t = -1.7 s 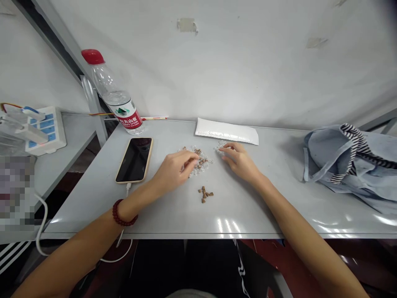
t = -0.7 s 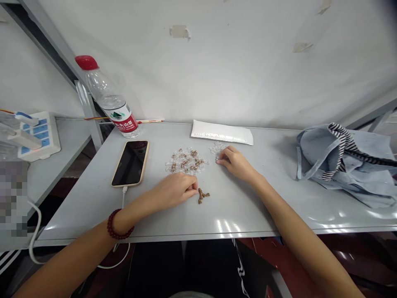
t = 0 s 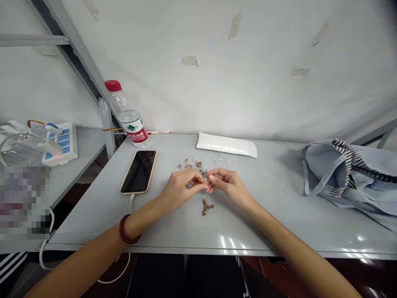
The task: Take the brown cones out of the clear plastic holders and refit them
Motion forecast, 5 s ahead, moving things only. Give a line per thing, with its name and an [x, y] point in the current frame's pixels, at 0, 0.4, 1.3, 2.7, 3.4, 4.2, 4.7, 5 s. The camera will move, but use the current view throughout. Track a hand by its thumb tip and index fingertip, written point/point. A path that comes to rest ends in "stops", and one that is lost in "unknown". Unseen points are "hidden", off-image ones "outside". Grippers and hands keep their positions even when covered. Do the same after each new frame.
clear plastic holder: hidden hidden hidden [217, 174] [215, 180] [209, 180] [207, 186] [203, 185]
left hand: [206, 186]/[203, 186] [207, 189]/[206, 189] [203, 179]/[201, 179] [197, 189]/[203, 190] [203, 177]/[202, 176] [206, 182]/[208, 178] [204, 190]/[206, 182] [200, 188]/[202, 182]
right hand: [209, 177]/[207, 179] [210, 178]/[206, 183] [220, 171]/[222, 170] [221, 174]/[221, 175] [220, 189]/[225, 190] [212, 191]/[219, 192] [209, 190]/[215, 192] [208, 185]/[212, 186]

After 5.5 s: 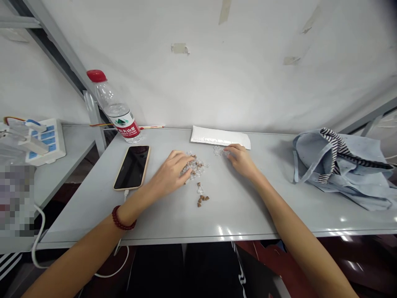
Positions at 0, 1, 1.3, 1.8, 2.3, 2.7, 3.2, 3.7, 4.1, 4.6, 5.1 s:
clear plastic holder: hidden [214, 161] [203, 174] [203, 179] [202, 179] [201, 180] hidden hidden hidden hidden hidden
clear plastic holder: hidden hidden hidden hidden hidden hidden hidden [217, 155] [212, 162] [199, 174] [200, 180]
left hand: [190, 169]/[196, 162] [203, 199]/[206, 200] [200, 178]/[201, 179] [204, 182]/[202, 182] [204, 186]/[201, 178] [203, 185]/[204, 181] [203, 192]/[209, 185] [207, 200]/[210, 203] [203, 183]/[205, 185] [196, 166]/[196, 167] [199, 175]/[199, 177]
right hand: [229, 156]/[223, 151] [215, 163]/[214, 161] [205, 176]/[202, 175] [206, 180]/[199, 181] [206, 180]/[196, 179] [206, 181]/[196, 171] [219, 161]/[215, 154] [223, 159]/[218, 157] [214, 163]/[213, 161] [203, 182]/[202, 174] [204, 186]/[202, 181]

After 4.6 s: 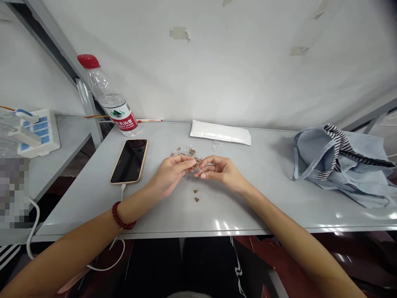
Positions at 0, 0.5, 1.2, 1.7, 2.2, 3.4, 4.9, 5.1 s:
small brown cone: [196, 191] [196, 191] [196, 191] [196, 191] [196, 191] [196, 191] [199, 170] [201, 172]
left hand: [195, 161]/[195, 162] [199, 170]/[198, 172] [199, 174]/[199, 176] [200, 170]/[199, 172] [198, 170]/[199, 173] [193, 167]/[192, 163] [197, 172]/[200, 172] [198, 173]/[201, 172]
right hand: [202, 177]/[202, 169] [203, 181]/[201, 176] [205, 184]/[206, 181] [204, 176]/[207, 172] [200, 177]/[207, 174] [221, 150]/[222, 145] [208, 169]/[206, 167] [206, 176]/[201, 171]

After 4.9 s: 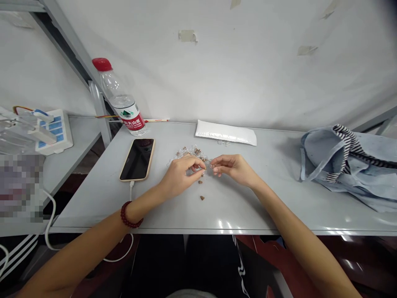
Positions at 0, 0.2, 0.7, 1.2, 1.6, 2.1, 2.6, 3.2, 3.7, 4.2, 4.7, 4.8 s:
small brown cone: [202, 198] [202, 198] [202, 198] [202, 198] [202, 198] [202, 198] [202, 198] [202, 198] [202, 198] [205, 195] [205, 181] [204, 172]
small brown cone: [200, 182] [200, 182] [200, 182] [200, 182] [200, 182] [203, 177] [206, 172] [208, 178] [219, 162] stops
clear plastic holder: hidden hidden hidden hidden hidden [226, 156] [207, 171] [208, 177] [220, 164] stops
clear plastic holder: hidden hidden hidden hidden hidden hidden hidden hidden [223, 143] [221, 148] [225, 148] [220, 151]
left hand: [203, 171]/[206, 171] [204, 172]/[206, 171] [208, 175]/[205, 172] [204, 168]/[205, 168] [192, 156]/[195, 153] [202, 181]/[201, 185] [206, 171]/[205, 170] [210, 179]/[201, 180] [202, 191]/[200, 194] [201, 197]/[207, 201] [204, 182]/[206, 183] [203, 175]/[207, 175]
right hand: [214, 168]/[211, 166] [211, 174]/[207, 170] [211, 175]/[208, 171] [213, 164]/[211, 158] [232, 148]/[223, 146] [228, 158]/[225, 157] [209, 171]/[205, 171] [209, 175]/[211, 174] [226, 148]/[220, 143] [226, 150]/[218, 148] [227, 147]/[226, 146] [225, 147]/[225, 148]

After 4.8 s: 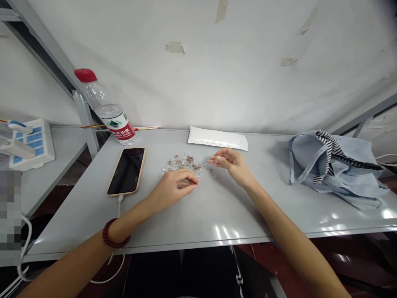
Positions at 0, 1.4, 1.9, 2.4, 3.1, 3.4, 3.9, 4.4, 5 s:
small brown cone: [196, 183] hidden [214, 160] hidden hidden hidden hidden hidden hidden
clear plastic holder: [212, 161] [197, 187] [214, 162] hidden hidden hidden hidden hidden hidden
left hand: [195, 186]/[199, 186] [198, 187]/[194, 189] [191, 176]/[188, 182] [190, 176]/[190, 180] [192, 178]/[191, 182] [193, 179]/[193, 182] [202, 195]/[196, 193] [199, 195]/[196, 198] [197, 183]/[193, 185]
right hand: [216, 157]/[216, 157] [198, 185]/[197, 185] [214, 162]/[215, 163] [216, 166]/[213, 164] [206, 181]/[202, 175] [208, 187]/[199, 179] [207, 191]/[200, 186] [209, 190]/[208, 189] [203, 182]/[199, 180]

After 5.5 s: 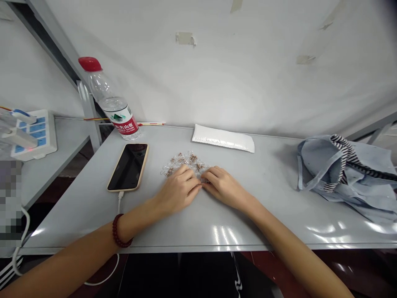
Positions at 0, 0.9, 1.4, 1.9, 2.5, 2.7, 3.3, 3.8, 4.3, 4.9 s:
clear plastic holder: hidden hidden hidden [208, 171] [204, 178] [215, 170] [215, 174] hidden hidden hidden
left hand: [200, 184]/[199, 188] [194, 176]/[201, 177] [197, 181]/[202, 176] [199, 186]/[202, 185] [201, 183]/[201, 186] [198, 180]/[197, 184] [201, 192]/[203, 187] [202, 191]/[202, 191] [205, 199]/[203, 196] [202, 201]/[206, 197]
right hand: [203, 182]/[201, 182] [209, 176]/[208, 172] [214, 170]/[214, 168] [212, 174]/[208, 173] [206, 180]/[205, 176] [215, 170]/[215, 168] [217, 174]/[214, 172] [215, 185]/[212, 181] [223, 186]/[216, 183] [209, 170]/[206, 163]

